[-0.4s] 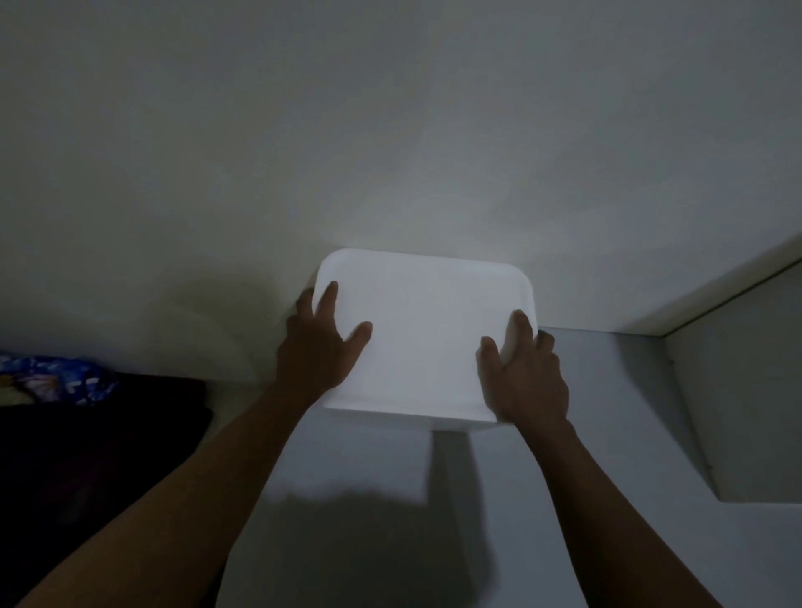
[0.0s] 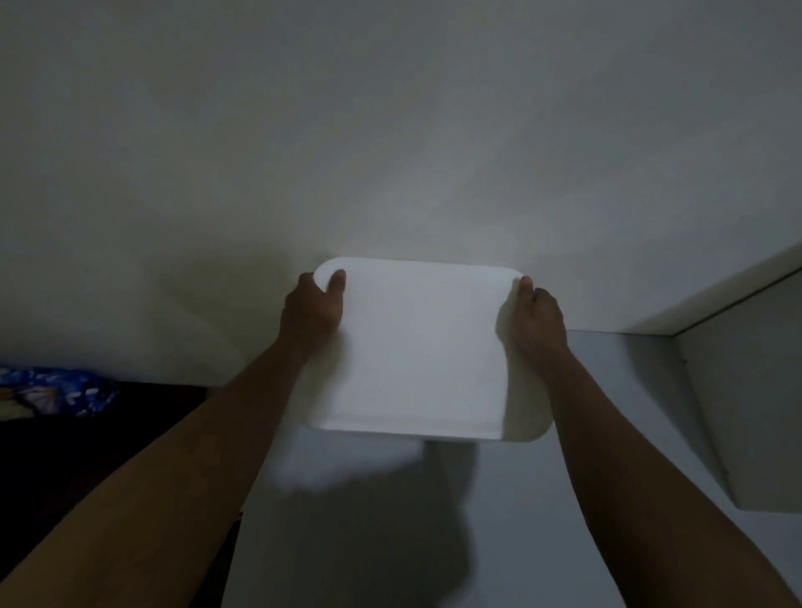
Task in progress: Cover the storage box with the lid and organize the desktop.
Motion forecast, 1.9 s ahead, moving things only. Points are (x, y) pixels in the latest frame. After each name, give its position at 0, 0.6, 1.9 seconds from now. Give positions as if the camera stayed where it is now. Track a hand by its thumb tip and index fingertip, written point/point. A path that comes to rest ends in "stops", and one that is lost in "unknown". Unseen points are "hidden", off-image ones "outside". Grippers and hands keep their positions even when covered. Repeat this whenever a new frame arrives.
left hand: (341, 273)/(316, 279) (328, 264)/(318, 287) (406, 376)/(371, 334)
right hand: (527, 279)/(523, 300) (534, 274)/(523, 308) (469, 370)/(473, 377)

